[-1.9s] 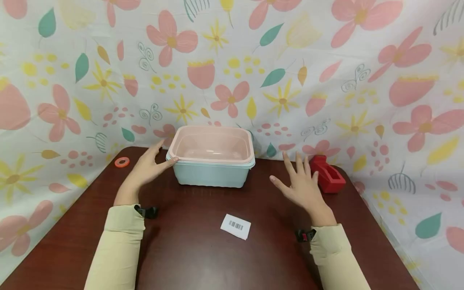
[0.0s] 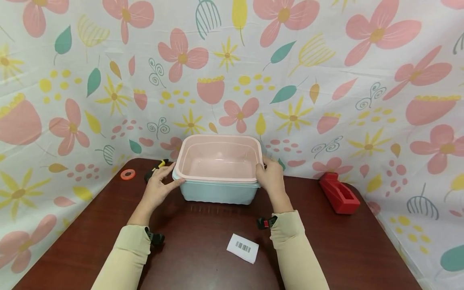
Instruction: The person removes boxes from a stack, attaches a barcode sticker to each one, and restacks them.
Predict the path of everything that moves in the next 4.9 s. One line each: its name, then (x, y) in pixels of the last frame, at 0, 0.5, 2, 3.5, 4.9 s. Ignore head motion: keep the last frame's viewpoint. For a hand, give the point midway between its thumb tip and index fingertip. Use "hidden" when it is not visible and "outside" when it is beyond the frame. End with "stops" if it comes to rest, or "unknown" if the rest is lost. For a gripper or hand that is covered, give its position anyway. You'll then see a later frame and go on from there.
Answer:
pink plastic tub: (219, 159) (222, 147) (311, 160) (296, 183) (297, 184)
left hand: (187, 171) (187, 172) (182, 170) (176, 173) (173, 173)
right hand: (267, 159) (274, 146) (367, 170) (347, 182) (357, 170)

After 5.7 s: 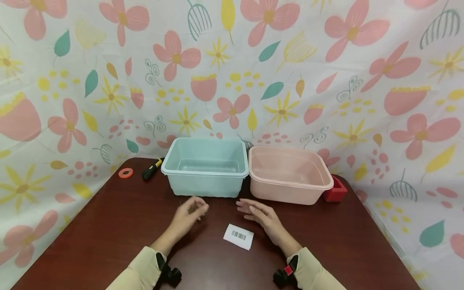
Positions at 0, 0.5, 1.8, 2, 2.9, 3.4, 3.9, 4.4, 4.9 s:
white barcode sticker: (239, 236) (239, 236) (231, 221) (226, 214) (232, 221) (230, 222) (230, 225) stops
white barcode sticker: hidden hidden (237, 228) (238, 223) (234, 244) stops
left hand: (214, 206) (244, 231) (238, 221) (233, 211) (240, 214) (240, 216) (242, 220) stops
right hand: (253, 203) (251, 209) (245, 219) (246, 217) (249, 214) (247, 220) (249, 218) (248, 221) (249, 222)

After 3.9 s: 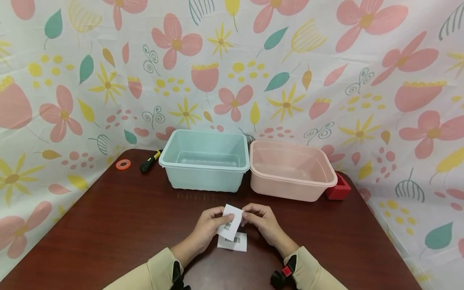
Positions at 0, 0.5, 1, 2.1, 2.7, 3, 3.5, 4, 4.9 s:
white barcode sticker: (230, 222) (230, 224) (230, 224) (233, 229) (233, 215) (230, 205) stops
sticker backing paper: hidden hidden hidden hidden (239, 213) (240, 205) (242, 203) (248, 200) (262, 206)
left hand: (242, 217) (243, 219) (243, 219) (244, 220) (236, 211) (232, 206) (229, 204) (226, 203) (224, 202)
right hand: (249, 215) (249, 219) (249, 219) (243, 224) (250, 215) (253, 210) (256, 208) (265, 203) (277, 200)

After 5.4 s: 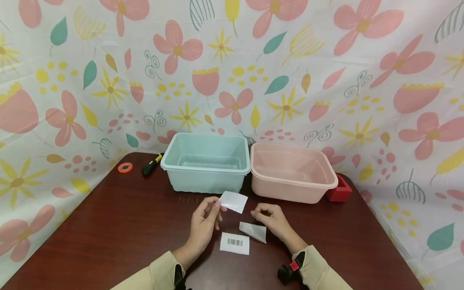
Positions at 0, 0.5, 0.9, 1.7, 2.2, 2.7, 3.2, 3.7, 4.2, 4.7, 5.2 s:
white barcode sticker: (233, 201) (245, 208) (243, 211) (210, 197) (205, 191) (203, 188) (204, 187) (206, 186) stops
left hand: (228, 203) (239, 211) (239, 211) (208, 192) (202, 188) (201, 186) (202, 184) (203, 182) stops
right hand: (262, 216) (262, 209) (259, 209) (227, 199) (223, 192) (221, 190) (221, 187) stops

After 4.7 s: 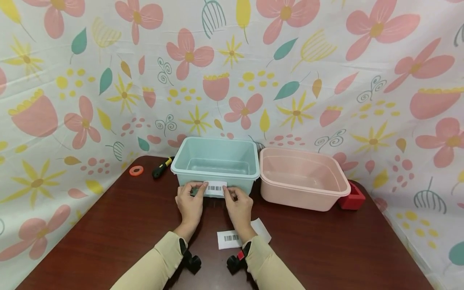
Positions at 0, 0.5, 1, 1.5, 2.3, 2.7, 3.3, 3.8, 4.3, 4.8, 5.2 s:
white barcode sticker: (231, 239) (231, 239) (231, 239) (231, 239) (231, 239) (231, 239) (231, 239) (231, 239) (231, 239) (229, 249) (233, 239)
left hand: (213, 184) (213, 183) (213, 183) (212, 183) (211, 189) (211, 189) (211, 190) (218, 197) (243, 227) (246, 237) (247, 233)
right hand: (232, 190) (231, 189) (231, 189) (233, 191) (233, 195) (233, 195) (233, 196) (233, 206) (243, 228) (254, 229) (255, 228)

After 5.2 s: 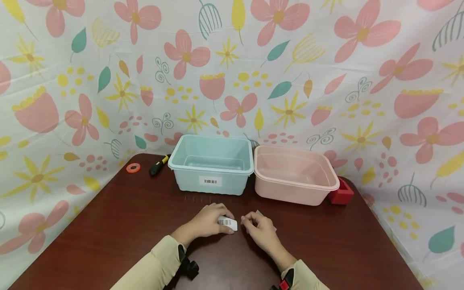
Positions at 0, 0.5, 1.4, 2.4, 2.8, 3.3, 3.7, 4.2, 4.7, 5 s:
white barcode sticker: (227, 223) (227, 215) (225, 219) (226, 216) (227, 217) (228, 219) (229, 226) (231, 231) stops
left hand: (242, 227) (241, 209) (241, 215) (238, 213) (240, 212) (242, 215) (245, 220) (247, 222) (244, 223) (243, 221)

